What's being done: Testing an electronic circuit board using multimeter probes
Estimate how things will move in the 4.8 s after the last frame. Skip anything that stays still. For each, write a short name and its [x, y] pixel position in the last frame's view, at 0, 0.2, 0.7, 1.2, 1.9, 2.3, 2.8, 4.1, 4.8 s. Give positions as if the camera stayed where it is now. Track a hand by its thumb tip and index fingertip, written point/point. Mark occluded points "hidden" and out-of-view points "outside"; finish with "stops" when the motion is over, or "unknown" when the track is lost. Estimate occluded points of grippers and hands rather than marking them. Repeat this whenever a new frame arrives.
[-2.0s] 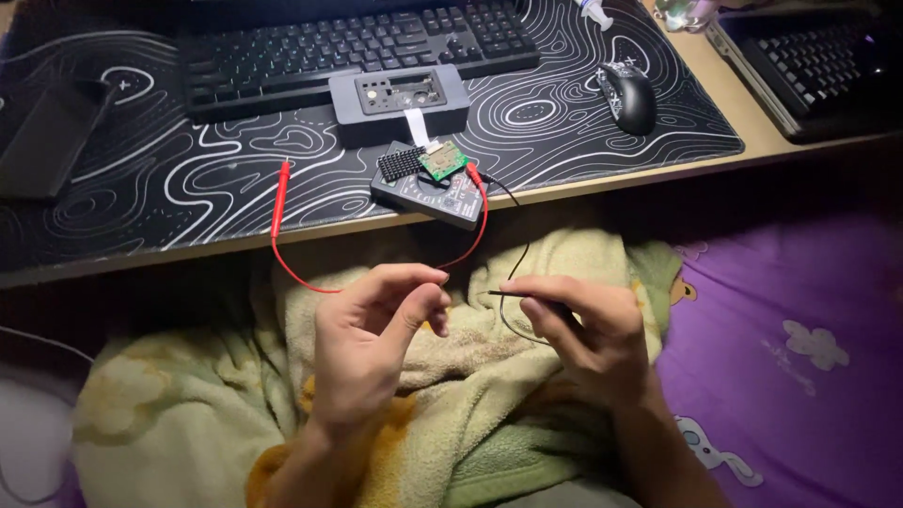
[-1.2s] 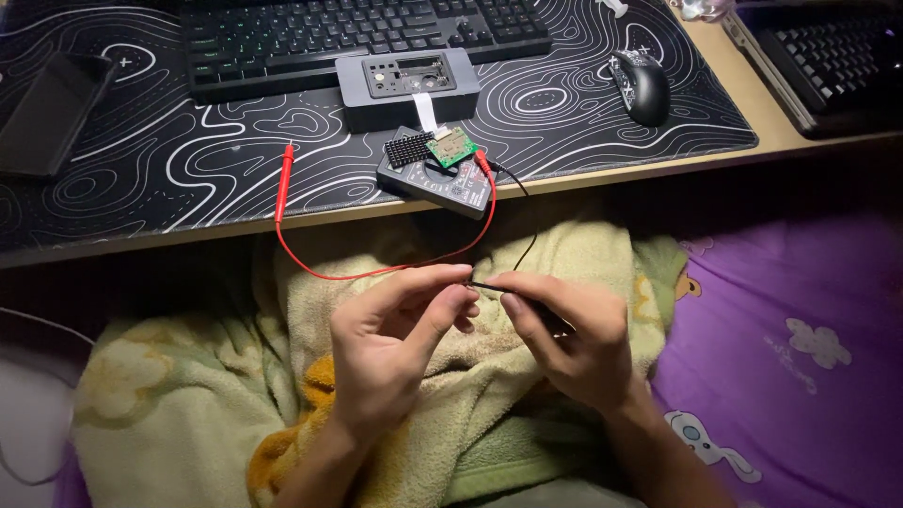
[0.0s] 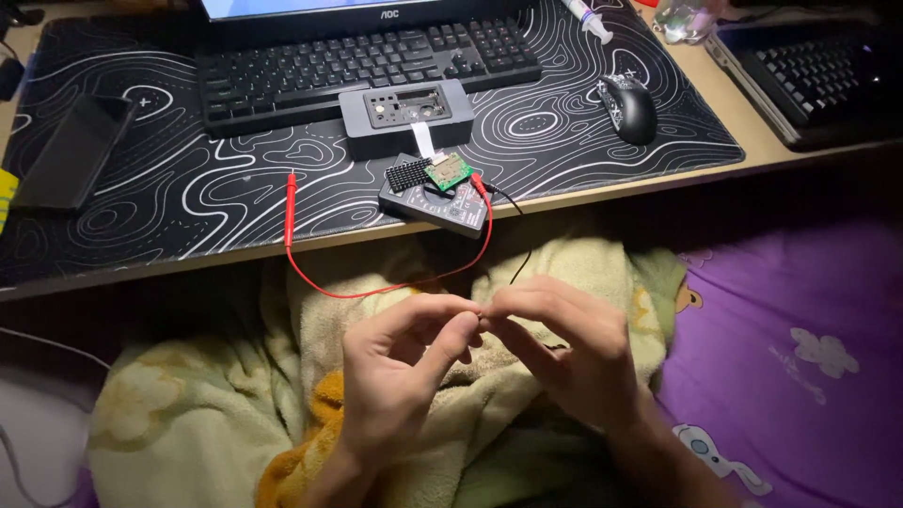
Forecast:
black multimeter probe: [529, 332] [530, 326] hidden hidden [493, 325] [461, 316] [473, 303] [477, 311] [492, 316]
left hand: [471, 321]/[482, 315] [475, 321]/[483, 316] [474, 341]/[482, 322] [473, 337]/[475, 334] [442, 314]/[446, 324] [408, 291]/[415, 292] [423, 295]/[429, 290] [427, 297]/[429, 292] [440, 305]/[441, 314]
right hand: [490, 325]/[491, 316] [487, 322]/[487, 313] [495, 323]/[491, 324] [498, 329]/[484, 323] [510, 328]/[488, 281] [493, 359]/[483, 339] [479, 320]/[455, 297] [459, 315]/[438, 289] [459, 308]/[451, 300]

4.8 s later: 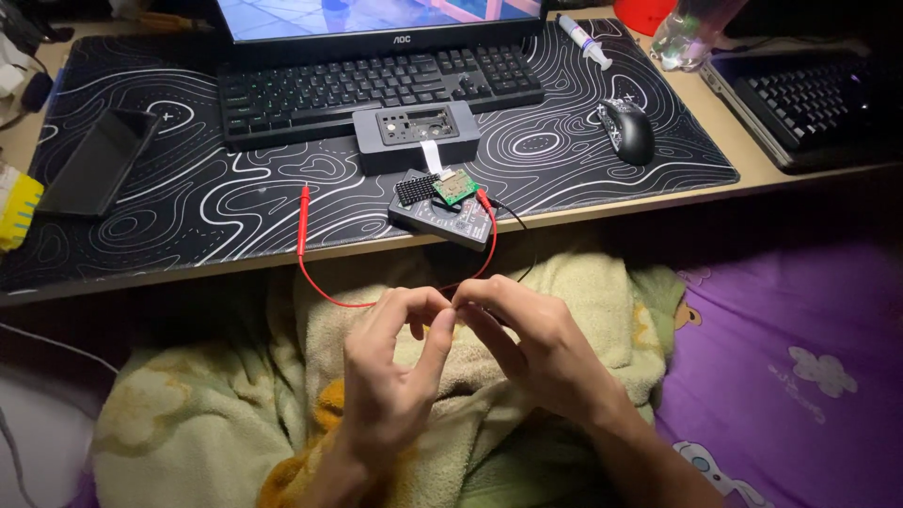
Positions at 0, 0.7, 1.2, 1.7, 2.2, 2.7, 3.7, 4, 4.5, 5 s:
left hand: [448, 313]/[448, 321] [452, 312]/[455, 301] [452, 313]/[445, 292] [450, 313]/[457, 294] [446, 314]/[455, 301] [450, 316]/[454, 299] [448, 314]/[459, 307] [444, 312]/[456, 312] stops

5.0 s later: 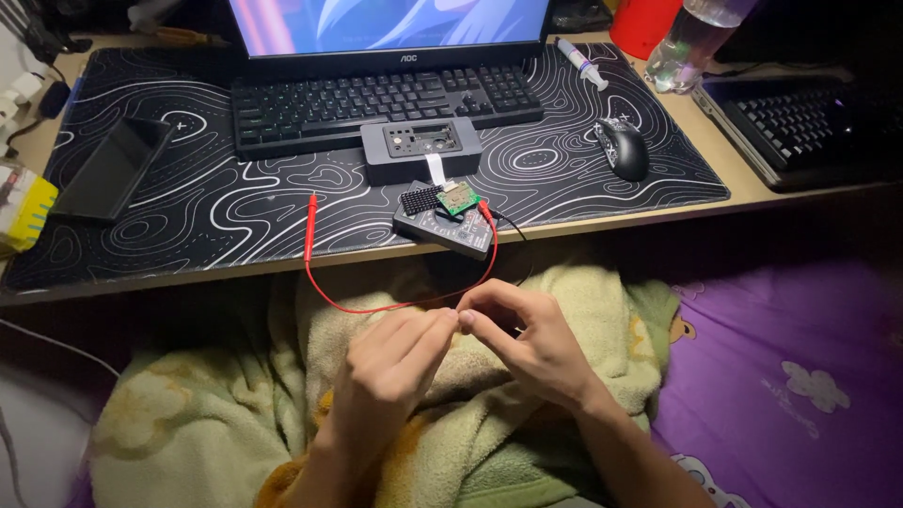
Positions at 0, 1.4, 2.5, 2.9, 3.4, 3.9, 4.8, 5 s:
black multimeter probe: [508, 329] [490, 338] [485, 327] [483, 326] [486, 327] [484, 321] [491, 352] [496, 357]
left hand: [451, 334]/[454, 313] [443, 335]/[451, 330] [434, 313]/[439, 308] [433, 313]/[439, 307] [438, 314]/[448, 313] [439, 313]/[449, 315] [443, 351]/[449, 353] [449, 358]/[453, 358]
right hand: [460, 315]/[457, 320] [454, 339]/[454, 332] [455, 331]/[451, 317] [452, 329]/[448, 320] [457, 324]/[452, 328] [454, 330]/[454, 308] [458, 358]/[456, 350] [466, 368]/[458, 356]

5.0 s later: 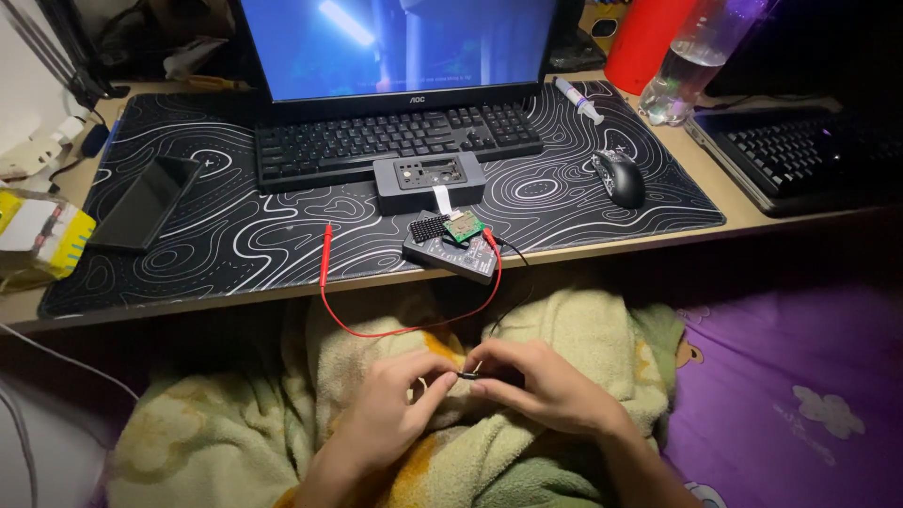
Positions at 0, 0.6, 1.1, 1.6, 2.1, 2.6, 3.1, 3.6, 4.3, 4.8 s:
black multimeter probe: [501, 377] [510, 315] [515, 310] [513, 318] [510, 332] [488, 365] [490, 353] [486, 349] [481, 359] [480, 371]
left hand: [456, 378]/[460, 379] [465, 329]/[471, 327] [468, 324]/[463, 335] [465, 333]/[459, 346] [466, 342]/[472, 338] [451, 371]/[454, 373] [450, 356]/[453, 354] [446, 355]/[450, 350] [441, 363]/[456, 358] [441, 377]/[452, 373]
right hand: [472, 388]/[464, 377] [490, 333]/[485, 319] [492, 327]/[483, 316] [489, 335]/[480, 325] [485, 343]/[473, 331] [510, 372]/[508, 378] [512, 364]/[499, 361] [509, 362]/[496, 353] [517, 370]/[509, 371] [514, 381]/[500, 371]

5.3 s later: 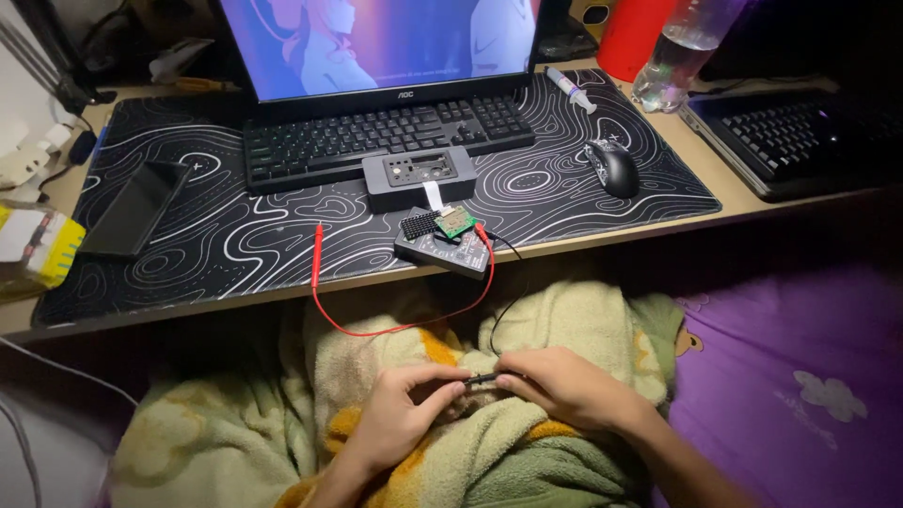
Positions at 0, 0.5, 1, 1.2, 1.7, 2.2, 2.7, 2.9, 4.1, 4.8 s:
black multimeter probe: [499, 377] [497, 374] [510, 387] [520, 396] [527, 400] [528, 410] [533, 403] [500, 327] [507, 190] [557, 219]
dark gray multimeter: [442, 250] [442, 250] [442, 250] [442, 250] [442, 250] [442, 250] [442, 250] [442, 250] [457, 254] [460, 254]
left hand: [461, 387]/[471, 377] [459, 380]/[462, 374] [471, 392]/[474, 388] [479, 405]/[476, 406] [490, 403]/[494, 401] [486, 413]/[490, 412] [493, 409]/[496, 392] [463, 353]/[459, 335] [456, 234]/[450, 222] [466, 228]/[445, 220]
right hand: [499, 385]/[514, 388] [486, 384]/[503, 387] [499, 399]/[501, 393] [514, 410]/[523, 409] [521, 412]/[519, 410] [525, 421]/[518, 419] [513, 407]/[494, 396] [553, 406]/[544, 389] [490, 196]/[483, 194] [543, 216]/[533, 227]

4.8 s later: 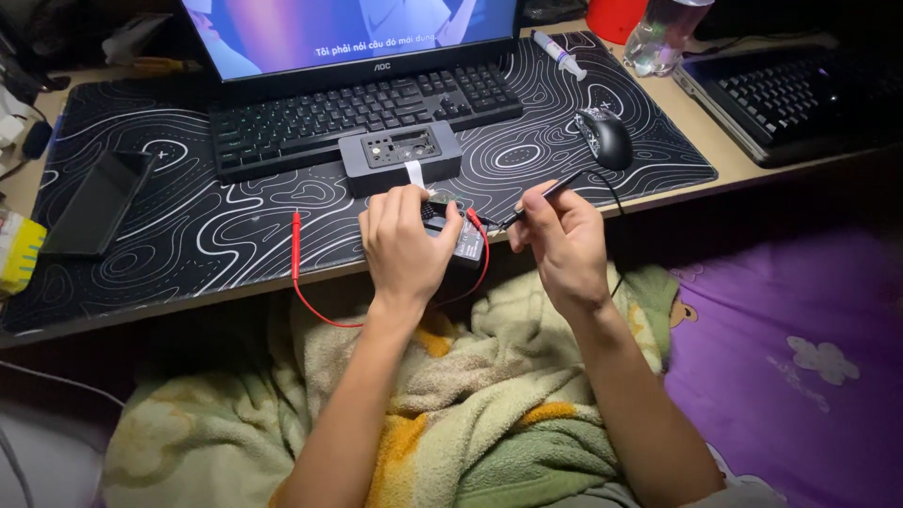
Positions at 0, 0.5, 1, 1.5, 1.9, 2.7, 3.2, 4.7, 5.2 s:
black multimeter probe: [545, 196] [515, 208] [503, 169] [497, 173] [504, 168] [502, 166] [502, 159] [487, 158] [500, 157]
red multimeter probe: [296, 244] [296, 244] [330, 257] hidden hidden hidden hidden hidden hidden
green circuit board: [436, 202] [436, 195] [432, 193] [431, 196] [431, 184] [442, 196] [447, 189] stops
dark gray multimeter: [444, 237] [441, 230] [437, 222] [434, 223] [432, 220] [443, 218] stops
black grid-patterned heatsink: hidden [421, 210] [405, 213] [400, 214] [393, 211] [411, 212] [414, 206] [409, 209] [412, 201]
left hand: [450, 209]/[427, 202] [441, 208]/[416, 198] [428, 211]/[413, 195] [421, 209]/[406, 195] [420, 197]/[405, 178] [452, 212]/[429, 190] [448, 204]/[433, 177] [367, 234]/[354, 219] [417, 209]/[407, 195]
right hand: [529, 194]/[520, 206] [502, 205]/[492, 214] [487, 170]/[485, 182] [487, 164]/[481, 175] [488, 168]/[482, 178] [491, 163]/[487, 167] [489, 156]/[485, 159] [472, 163]/[474, 163] [480, 163]/[481, 162]

